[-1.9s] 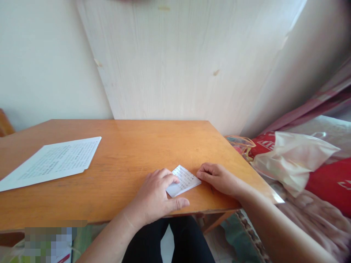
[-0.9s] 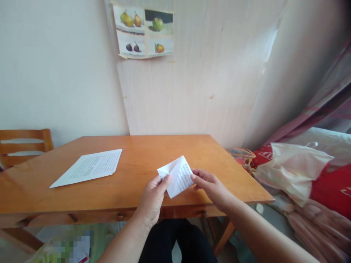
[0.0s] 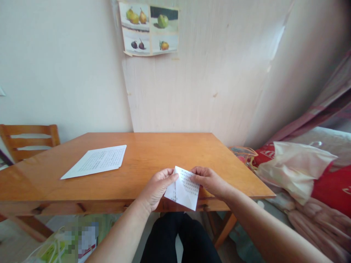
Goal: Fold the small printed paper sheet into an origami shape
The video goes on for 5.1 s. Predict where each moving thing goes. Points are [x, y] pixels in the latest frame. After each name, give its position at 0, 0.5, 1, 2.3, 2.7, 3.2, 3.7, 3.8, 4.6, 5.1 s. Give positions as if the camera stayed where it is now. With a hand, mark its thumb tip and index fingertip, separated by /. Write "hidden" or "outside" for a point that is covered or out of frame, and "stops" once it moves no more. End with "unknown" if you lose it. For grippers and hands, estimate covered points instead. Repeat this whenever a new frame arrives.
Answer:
small folded printed paper sheet: [184, 188] [179, 174] [184, 168] [179, 167] stops
left hand: [180, 174]/[182, 174] [174, 166]/[173, 167] [180, 164]/[177, 163] [173, 168]/[173, 163] [172, 169]/[176, 164] [171, 171]/[175, 169] [172, 170]/[173, 171] [172, 170]/[173, 171] [169, 170]/[173, 169] [175, 163]/[168, 165]
right hand: [191, 179]/[192, 180] [190, 172]/[187, 170] [188, 159]/[183, 153] [187, 163]/[182, 164] [186, 165]/[182, 166] [186, 165]/[183, 165] [189, 162]/[185, 162] [190, 160]/[187, 159] [186, 163]/[187, 162] [185, 164]/[186, 162]

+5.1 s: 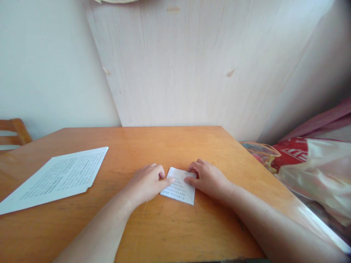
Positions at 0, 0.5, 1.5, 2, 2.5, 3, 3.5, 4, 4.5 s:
small folded printed paper sheet: [180, 186] [183, 188] [180, 162] [180, 189] [178, 199] [177, 203] [172, 209] stops
left hand: [174, 179]/[163, 182] [170, 186]/[170, 180] [175, 166]/[180, 161] [177, 177]/[176, 181] [168, 185]/[168, 184] [166, 185]/[166, 186] [164, 185]/[165, 187] [161, 185]/[164, 185] [166, 178]/[162, 184]
right hand: [189, 179]/[190, 175] [190, 178]/[192, 174] [202, 149]/[195, 153] [188, 176]/[191, 176] [195, 188]/[193, 186] [193, 190]/[191, 193] [187, 207]/[185, 212] [188, 210]/[185, 213] [188, 212]/[183, 212]

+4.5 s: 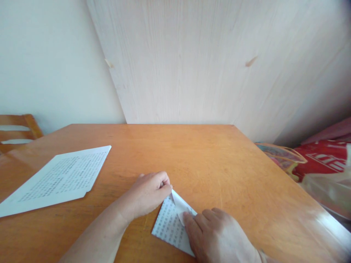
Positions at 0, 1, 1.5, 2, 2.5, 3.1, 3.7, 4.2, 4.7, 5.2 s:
small folded printed paper sheet: [175, 222] [178, 223] [177, 223] [175, 224] [176, 225] [177, 225] [177, 224] [176, 224] [179, 228] [181, 229]
left hand: [171, 186]/[167, 192] [175, 191]/[168, 192] [174, 191]/[168, 192] [175, 190]/[168, 192] [174, 190]/[168, 192] [183, 185]/[172, 177] [183, 196]/[166, 165] [172, 183]/[160, 162] [186, 202]/[185, 204] [187, 202]/[184, 203]
right hand: [196, 229]/[190, 230] [197, 243]/[188, 227] [191, 244]/[192, 228] [190, 250]/[189, 226] [189, 262]/[189, 224] outside/[189, 223] [194, 250]/[189, 223] outside/[189, 224] outside/[189, 222] outside/[196, 235]

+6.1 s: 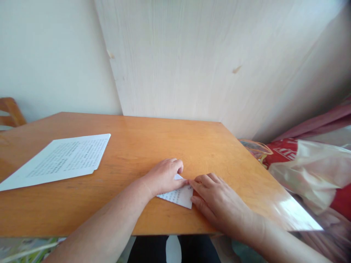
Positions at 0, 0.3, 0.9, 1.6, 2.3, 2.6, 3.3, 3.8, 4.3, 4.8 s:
small folded printed paper sheet: [179, 192] [178, 192] [176, 192] [175, 189] [175, 188] [179, 169] [176, 148] [179, 148] [178, 149] [179, 145]
left hand: [187, 182]/[181, 176] [181, 177]/[181, 176] [178, 176]/[180, 176] [165, 167]/[169, 166] [171, 169]/[168, 169] [169, 156]/[165, 157] [161, 140]/[157, 144] [168, 141]/[170, 145] [174, 151]/[175, 150] [170, 147]/[169, 150]
right hand: [195, 198]/[192, 193] [194, 203]/[192, 192] [187, 197]/[187, 189] [195, 199]/[194, 197] [193, 190]/[192, 193] [189, 173]/[190, 162] [188, 144]/[186, 148] [190, 145]/[187, 148] [190, 147]/[187, 148] [192, 144]/[189, 147]

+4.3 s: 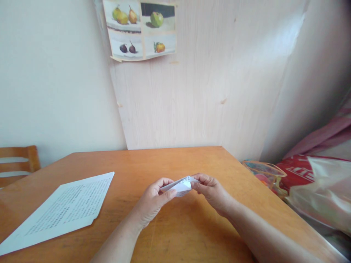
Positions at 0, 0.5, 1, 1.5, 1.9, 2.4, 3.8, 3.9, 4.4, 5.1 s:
small folded printed paper sheet: [179, 186] [180, 181] [180, 182] [179, 192] [181, 183] [178, 186] [182, 183] [182, 183] [181, 183] [171, 181]
left hand: [176, 191]/[177, 187] [172, 185]/[172, 188] [172, 184]/[174, 183] [173, 186]/[175, 181] [173, 187]/[176, 184] [175, 186]/[176, 180] [163, 178]/[161, 178] [162, 177]/[161, 178] [163, 179]/[163, 177] [150, 173]/[151, 177]
right hand: [191, 183]/[189, 184] [193, 180]/[191, 182] [193, 180]/[191, 183] [192, 180]/[192, 184] [194, 177]/[196, 178] [186, 188]/[185, 180] [200, 173]/[199, 173] [201, 173]/[200, 173] [201, 173]/[201, 175] [202, 182]/[197, 183]

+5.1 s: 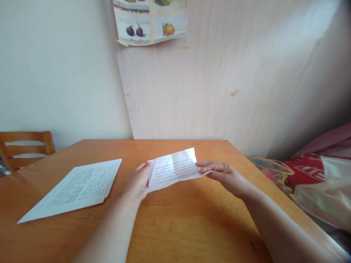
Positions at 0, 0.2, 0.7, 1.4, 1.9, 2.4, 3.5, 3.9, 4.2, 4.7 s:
small folded printed paper sheet: [175, 169] [175, 184] [180, 199] [183, 225] [189, 234] [174, 217] [192, 236] [194, 226] [195, 216] [196, 216]
left hand: [155, 162]/[156, 165] [155, 164]/[156, 170] [157, 175]/[155, 165] [172, 239]/[174, 201] outside [150, 234]/[160, 206] outside [157, 252]/[159, 227] [166, 224]/[163, 198] [195, 243]/[201, 223]
right hand: [206, 172]/[201, 173] [207, 194]/[202, 197] [210, 212]/[204, 211] [216, 248]/[199, 223] outside/[205, 249] [253, 218]/[244, 185] [216, 262]/[207, 254] [224, 251]/[220, 244] [220, 215]/[227, 187] [220, 215]/[222, 185]

